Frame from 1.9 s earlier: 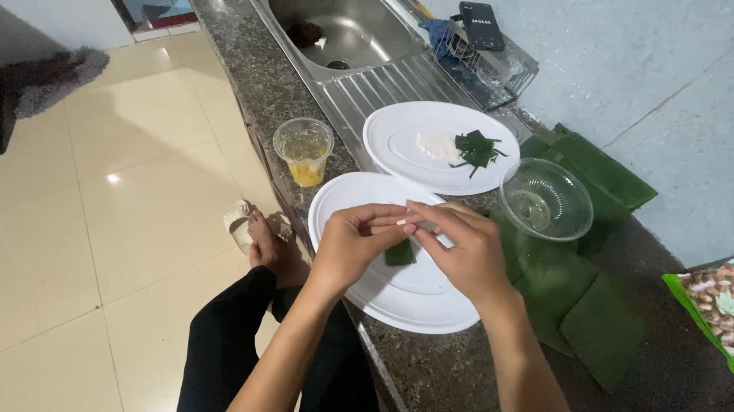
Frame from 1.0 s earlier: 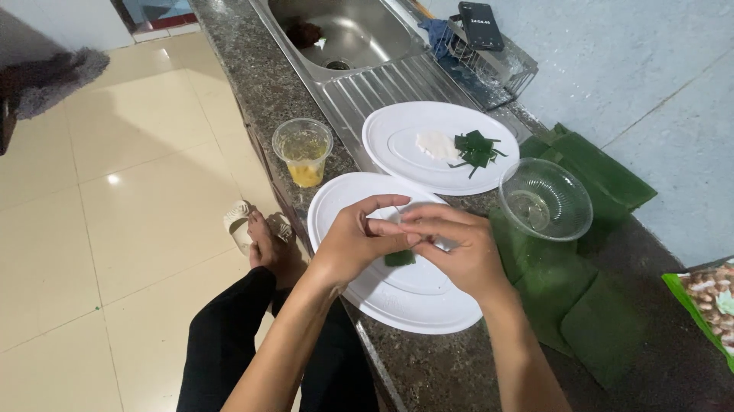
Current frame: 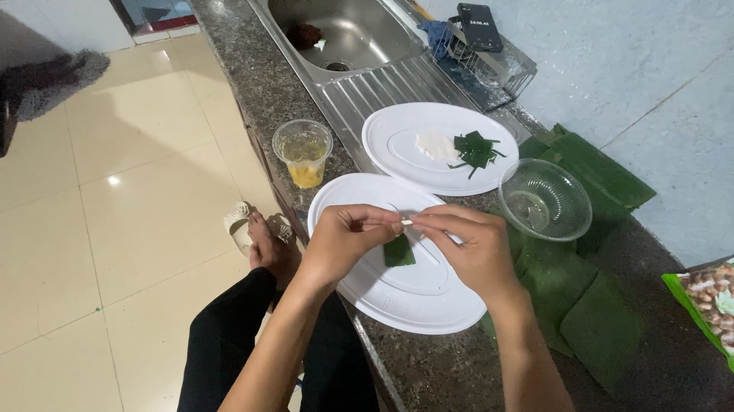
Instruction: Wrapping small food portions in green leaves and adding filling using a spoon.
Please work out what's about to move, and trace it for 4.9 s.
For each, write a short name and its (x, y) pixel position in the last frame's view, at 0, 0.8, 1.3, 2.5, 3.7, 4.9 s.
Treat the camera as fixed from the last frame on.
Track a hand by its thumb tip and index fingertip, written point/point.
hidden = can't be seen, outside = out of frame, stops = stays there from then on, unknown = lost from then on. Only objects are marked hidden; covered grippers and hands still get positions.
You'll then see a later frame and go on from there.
left hand: (399, 231)/(399, 219) (416, 232)/(403, 202) (422, 238)/(408, 205) (405, 229)/(405, 221) (416, 239)/(401, 201) (403, 233)/(402, 218)
right hand: (419, 225)/(410, 221) (414, 229)/(408, 219) (411, 233)/(408, 222) (418, 229)/(415, 223) (406, 236)/(402, 220) (413, 231)/(411, 222)

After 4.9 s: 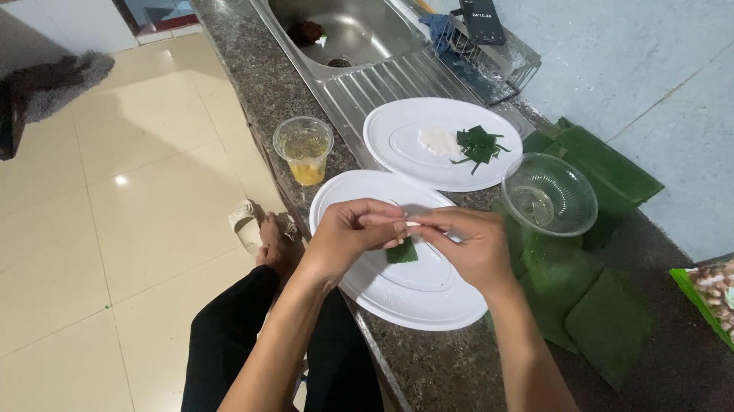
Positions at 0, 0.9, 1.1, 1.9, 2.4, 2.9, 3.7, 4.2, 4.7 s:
left hand: (404, 229)/(403, 215) (411, 231)/(403, 196) (413, 235)/(400, 195) (423, 239)/(408, 186) (421, 240)/(408, 189) (405, 230)/(404, 213) (412, 227)/(410, 212) (415, 232)/(408, 203) (424, 238)/(411, 198)
right hand: (414, 227)/(412, 218) (406, 230)/(400, 212) (411, 228)/(405, 221) (411, 231)/(402, 224) (413, 229)/(404, 224) (415, 226)/(409, 216) (417, 225)/(410, 203) (414, 233)/(407, 218) (413, 225)/(406, 220)

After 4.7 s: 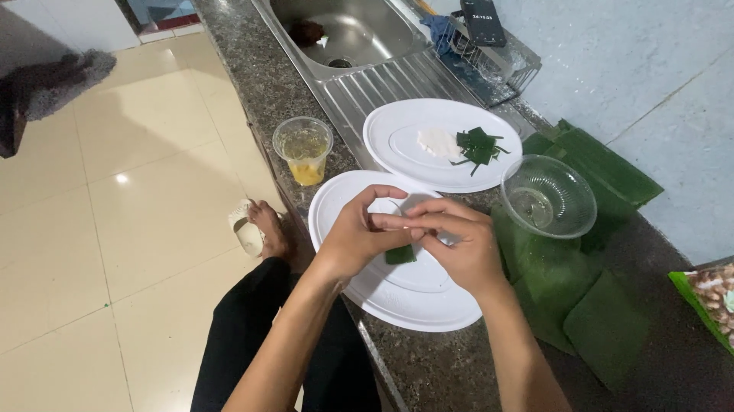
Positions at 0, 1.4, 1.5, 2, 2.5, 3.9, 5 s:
left hand: (422, 239)/(410, 199) (411, 220)/(413, 211) (413, 224)/(417, 209) (420, 232)/(413, 203) (428, 238)/(413, 193) (404, 227)/(405, 213) (420, 238)/(407, 202)
right hand: (411, 226)/(404, 221) (424, 220)/(416, 214) (420, 220)/(413, 209) (418, 230)/(412, 215) (410, 228)/(406, 222) (422, 223)/(415, 219) (414, 230)/(411, 218)

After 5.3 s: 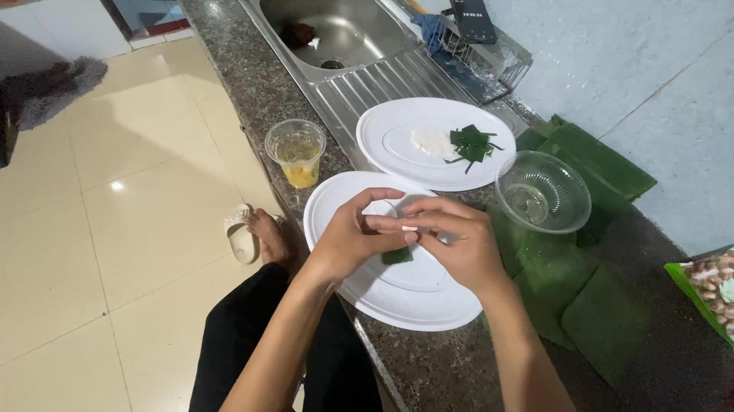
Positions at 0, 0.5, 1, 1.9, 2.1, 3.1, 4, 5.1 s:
small white dough piece: (409, 228) (406, 226) (403, 224) (405, 218) (404, 219) (399, 225) (391, 240) (389, 241)
left hand: (416, 243)/(405, 199) (418, 240)/(406, 195) (406, 235)/(398, 194) (405, 223)/(406, 213) (406, 224)/(407, 210) (407, 233)/(395, 197) (382, 263)/(380, 233) (380, 263)/(380, 233)
right hand: (410, 230)/(400, 220) (405, 232)/(395, 223) (407, 230)/(400, 221) (411, 223)/(402, 206) (409, 227)/(400, 207) (405, 232)/(395, 222) (398, 245)/(392, 237) (395, 243)/(389, 239)

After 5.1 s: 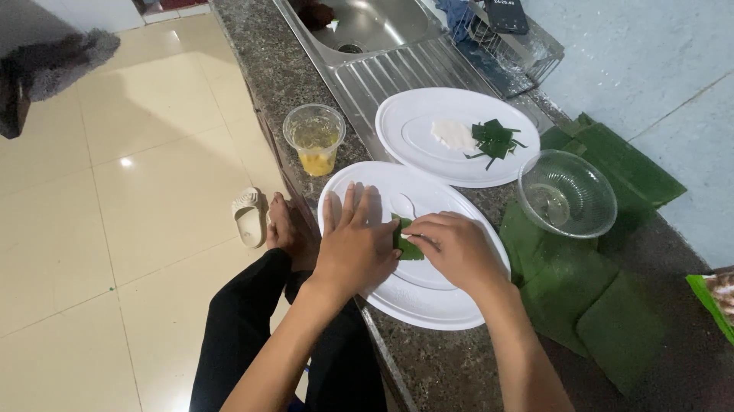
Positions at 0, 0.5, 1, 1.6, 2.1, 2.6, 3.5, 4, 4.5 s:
white plastic spoon: (403, 207) (408, 208) (420, 228) (419, 234) (421, 234) (417, 235) (419, 232) stops
right hand: (412, 238)/(405, 234) (424, 225)/(421, 208) (452, 242)/(427, 238) (452, 246)/(424, 246) (457, 246)/(424, 245) (449, 247)/(421, 247) (450, 245)/(423, 243) (444, 243)/(419, 242) (446, 243)/(421, 237)

